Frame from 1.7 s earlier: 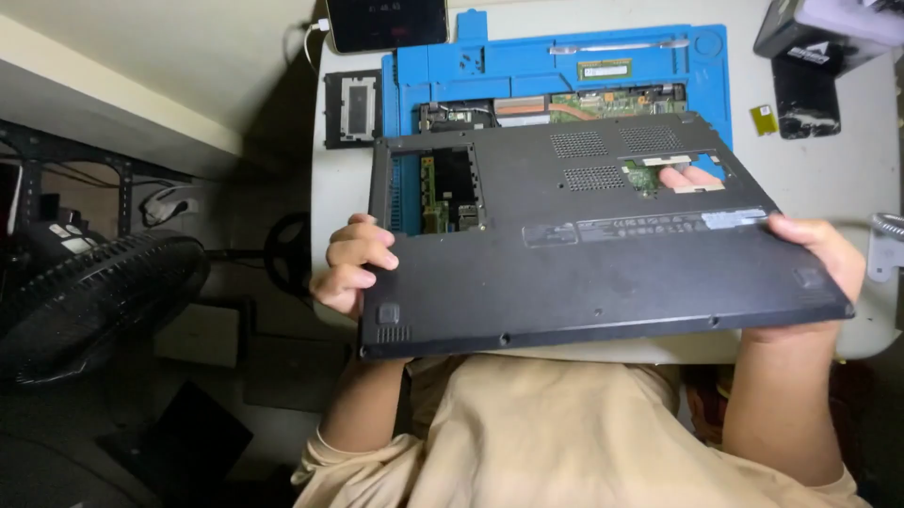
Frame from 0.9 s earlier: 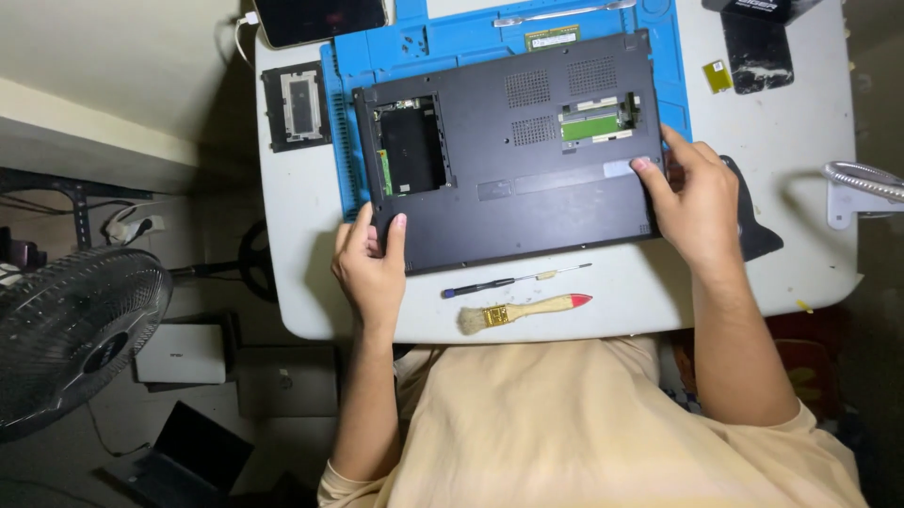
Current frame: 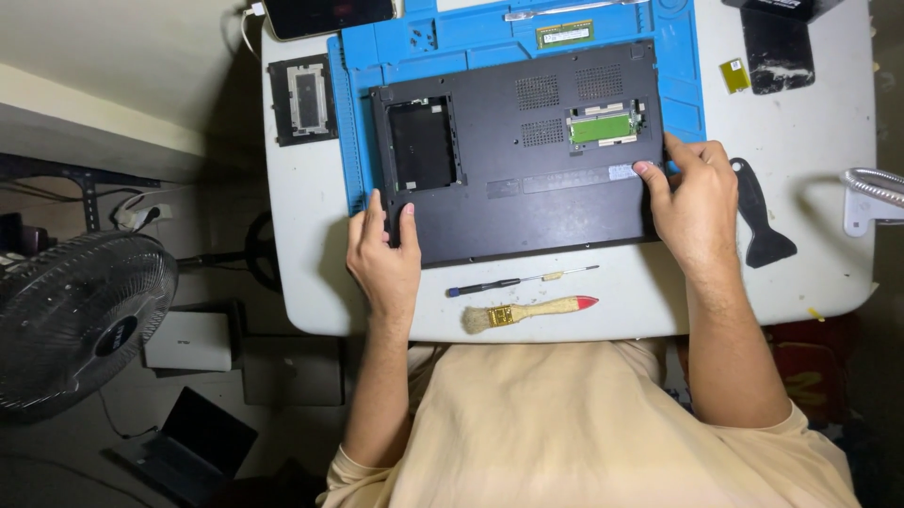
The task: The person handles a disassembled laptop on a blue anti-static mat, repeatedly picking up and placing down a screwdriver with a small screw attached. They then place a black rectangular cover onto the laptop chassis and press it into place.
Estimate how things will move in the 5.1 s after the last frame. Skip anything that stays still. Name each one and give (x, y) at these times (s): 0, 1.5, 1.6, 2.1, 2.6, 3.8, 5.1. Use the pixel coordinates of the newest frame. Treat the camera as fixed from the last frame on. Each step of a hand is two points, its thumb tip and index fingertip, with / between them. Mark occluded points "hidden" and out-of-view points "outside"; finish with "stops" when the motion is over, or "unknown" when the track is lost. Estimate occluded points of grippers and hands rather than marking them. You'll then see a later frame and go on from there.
black laptop bottom cover: (518, 155) (513, 155) (513, 156) (523, 155) (533, 153) (548, 147) (575, 136)
laptop chassis: (518, 161) (518, 161) (518, 161) (523, 160) (533, 153) (557, 121) (593, 106)
left hand: (405, 207)/(378, 193) (417, 215)/(383, 196) (414, 210)/(378, 189) (401, 138)/(367, 138) (367, 144)/(380, 128) (367, 152)/(283, 99) (564, 134)/(540, 91)
right hand: (641, 163)/(668, 137) (647, 174)/(670, 144) (649, 169)/(671, 136) (645, 93)/(670, 87) (684, 91)/(677, 67) (744, 103)/(846, 30) (772, 85)/(793, 38)

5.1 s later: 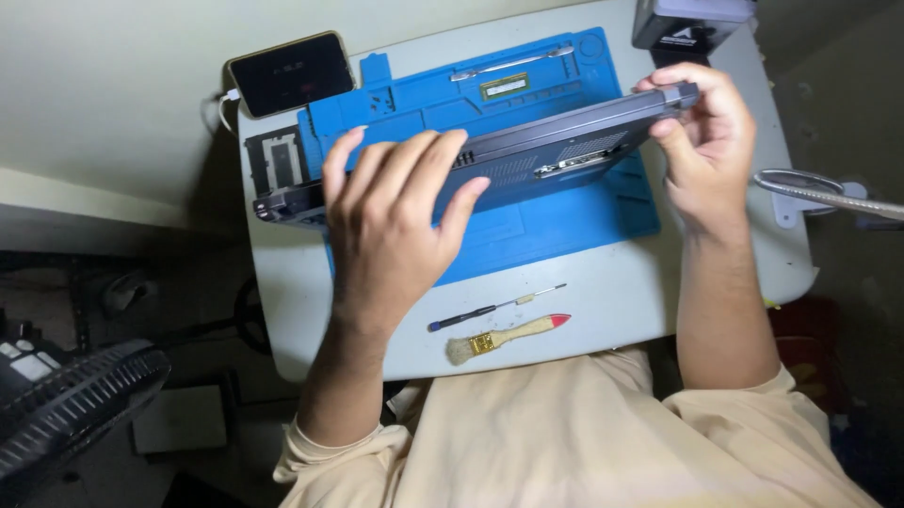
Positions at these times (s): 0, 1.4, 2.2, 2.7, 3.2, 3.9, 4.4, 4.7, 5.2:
black laptop bottom cover: (501, 172) (495, 165) (469, 174) (483, 162) (480, 150) (477, 223) (478, 227) (478, 195) (430, 194)
laptop chassis: (501, 148) (495, 136) (473, 148) (484, 139) (482, 133) (480, 225) (486, 242) (484, 220) (429, 204)
left hand: (487, 172)/(461, 141) (267, 271)/(206, 252) (273, 205)/(279, 169) (317, 214)/(326, 198) (350, 225)/(344, 207) (335, 295)/(345, 285) (329, 284)/(321, 255) (310, 296)/(293, 240) (594, 180)/(574, 142)
right hand: (649, 115)/(659, 78) (646, 127)/(640, 91) (649, 128)/(643, 70) (630, 139)/(615, 99) (591, 157)/(585, 127) (632, 215)/(642, 171) (658, 243)/(627, 204) (633, 209)/(651, 150) (641, 162)/(648, 129)

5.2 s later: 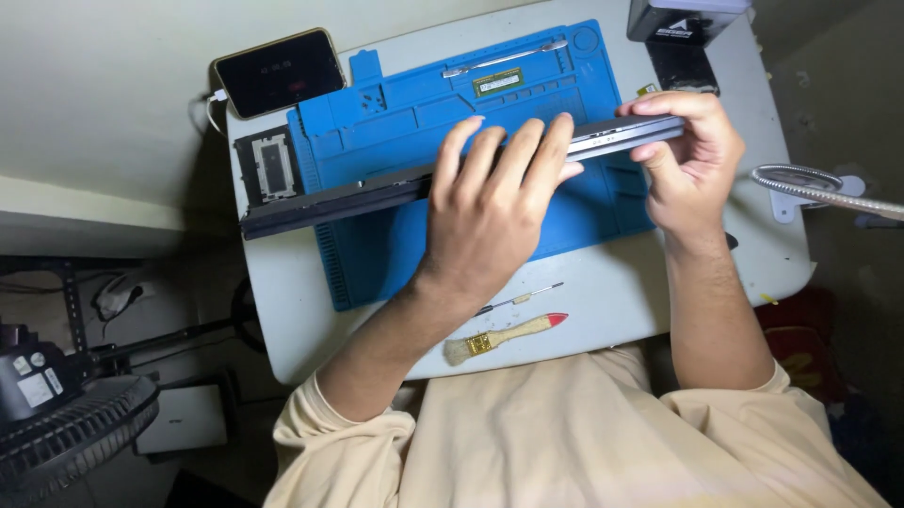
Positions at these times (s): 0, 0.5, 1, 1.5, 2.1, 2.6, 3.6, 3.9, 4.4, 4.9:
black laptop bottom cover: (417, 179) (471, 149) (448, 177) (376, 216) (444, 214) (464, 174) (449, 171) (436, 175) (419, 172) (419, 172)
laptop chassis: (417, 190) (471, 161) (451, 190) (381, 233) (445, 218) (464, 177) (449, 173) (436, 176) (419, 174) (419, 174)
blue-capped screwdriver: (506, 302) (506, 302) (506, 302) (506, 302) (506, 302) (506, 302) (506, 302) (506, 302) (489, 292) (358, 89)
left hand: (585, 160)/(564, 121) (468, 179)/(420, 145) (342, 226)/(325, 188) (273, 256)/(280, 216) (346, 293)/(357, 268) (363, 258)/(356, 228) (361, 249)/(347, 238) (403, 267)/(389, 260) (444, 301)/(450, 290) (338, 114)/(339, 111)
right hand: (635, 142)/(641, 108) (643, 130)/(639, 101) (366, 204)/(369, 171) (368, 218)/(367, 190) (516, 302)/(498, 286) (508, 256)/(488, 247) (500, 257)/(472, 252) (507, 256)/(474, 248) (600, 203)/(590, 201) (591, 205)/(585, 203)

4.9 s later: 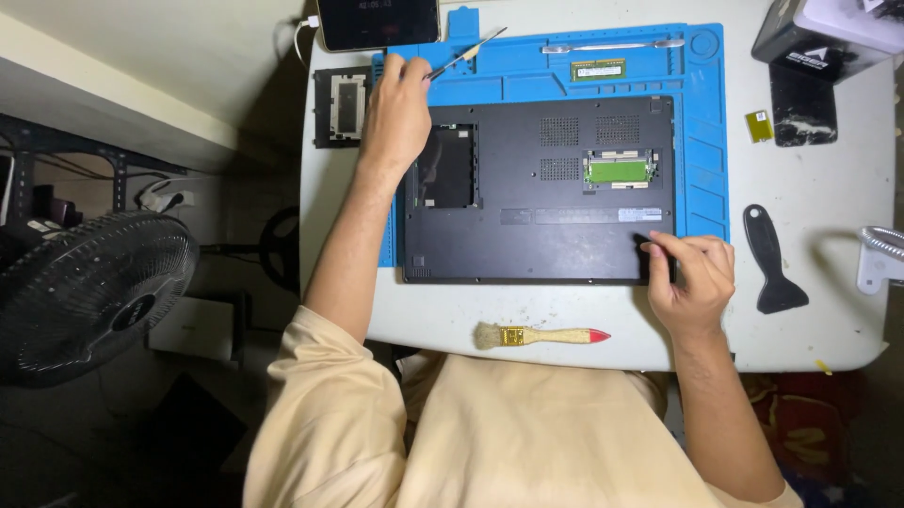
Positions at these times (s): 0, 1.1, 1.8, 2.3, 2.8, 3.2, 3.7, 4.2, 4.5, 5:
blue-capped screwdriver: (452, 62) (457, 63) (461, 51) (509, 204) (492, 215) (471, 235) (442, 248) (399, 234) (375, 215) (373, 140)
left hand: (423, 81)/(425, 79) (420, 86)/(428, 85) (423, 86)/(430, 87) (479, 218)/(486, 216) (460, 231)/(465, 225) (433, 243)/(444, 236) (413, 254)/(410, 240) (377, 228)/(361, 234) (348, 209)/(328, 214) (346, 103)/(331, 110)
right hand: (658, 240)/(653, 236) (661, 238)/(654, 235) (665, 238)/(664, 234) (534, 190)/(534, 179) (549, 187)/(553, 190) (545, 197)/(554, 191) (518, 212)/(526, 212) (473, 214)/(475, 214) (424, 219)/(417, 215) (387, 173)/(391, 163)

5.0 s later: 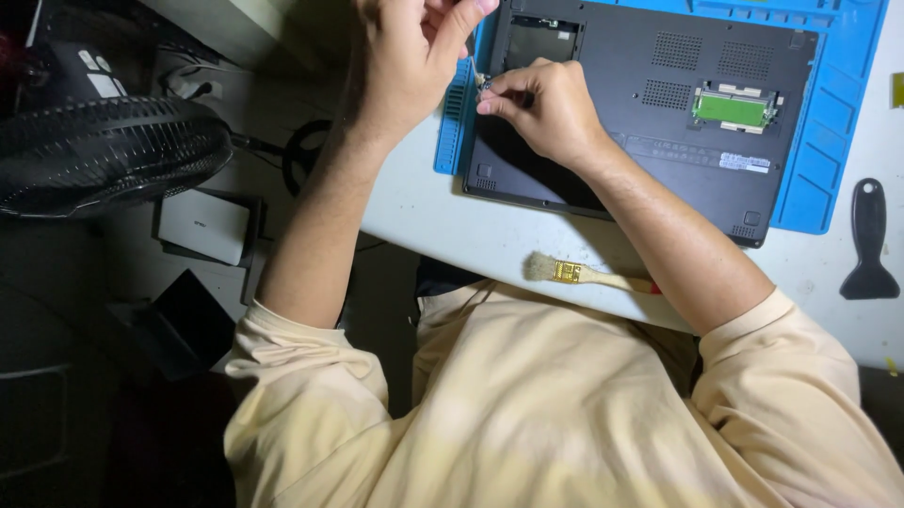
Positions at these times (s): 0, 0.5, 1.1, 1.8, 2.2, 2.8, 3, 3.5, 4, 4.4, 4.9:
blue-capped screwdriver: (475, 63) (472, 48) (488, 40) (479, 51) (484, 47) (449, 86) (456, 117) (491, 115) (507, 118) (516, 141) (541, 171)
left hand: (486, 1)/(461, 8) (499, 23)/(479, 19) (514, 76)/(477, 41) (471, 72)/(482, 71) (474, 69)/(479, 62) (434, 73)/(425, 67) (432, 101)/(422, 105) (473, 95)/(459, 102) (481, 96)/(461, 103) (494, 120)/(471, 131) (526, 147)/(504, 150)
right hand: (476, 106)/(482, 96) (488, 109)/(485, 101) (460, 49)/(514, 11) (470, 46)/outside (477, 41)/outside (538, 82)/(550, 54) (542, 136)/(544, 113) (581, 131)/(583, 124) (639, 140)/(646, 144) (666, 189)/(690, 195) (650, 201)/(690, 205)

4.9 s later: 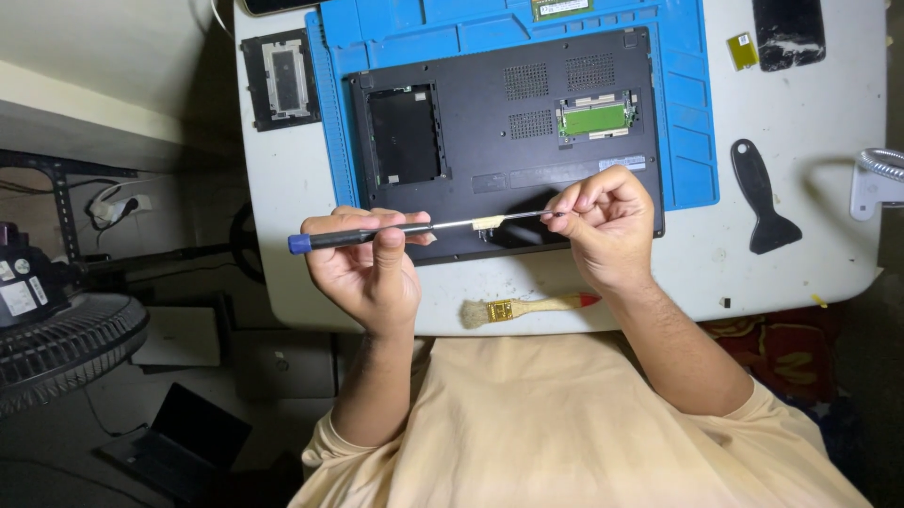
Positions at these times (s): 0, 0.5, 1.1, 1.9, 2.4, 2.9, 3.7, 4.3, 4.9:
blue-capped screwdriver: (428, 227) (435, 223) (482, 44) (530, 47) (529, 51) (533, 34) (526, 44) (536, 48) (523, 65)
left hand: (391, 225)/(376, 228) (407, 226)/(389, 224) (510, 43)/(485, 42) (525, 68)/(522, 46) (524, 71)/(526, 65) (514, 63)/(527, 58) (509, 65)/(522, 53) (530, 61)/(505, 57) (535, 80)/(517, 85)
right hand: (549, 213)/(587, 205) (548, 202)/(580, 190) (489, 118)/(506, 84) (566, 45)/outside (534, 53)/outside (530, 39)/outside (524, 48)/(568, 14) (488, 54)/(556, 40) (503, 58)/(578, 18)

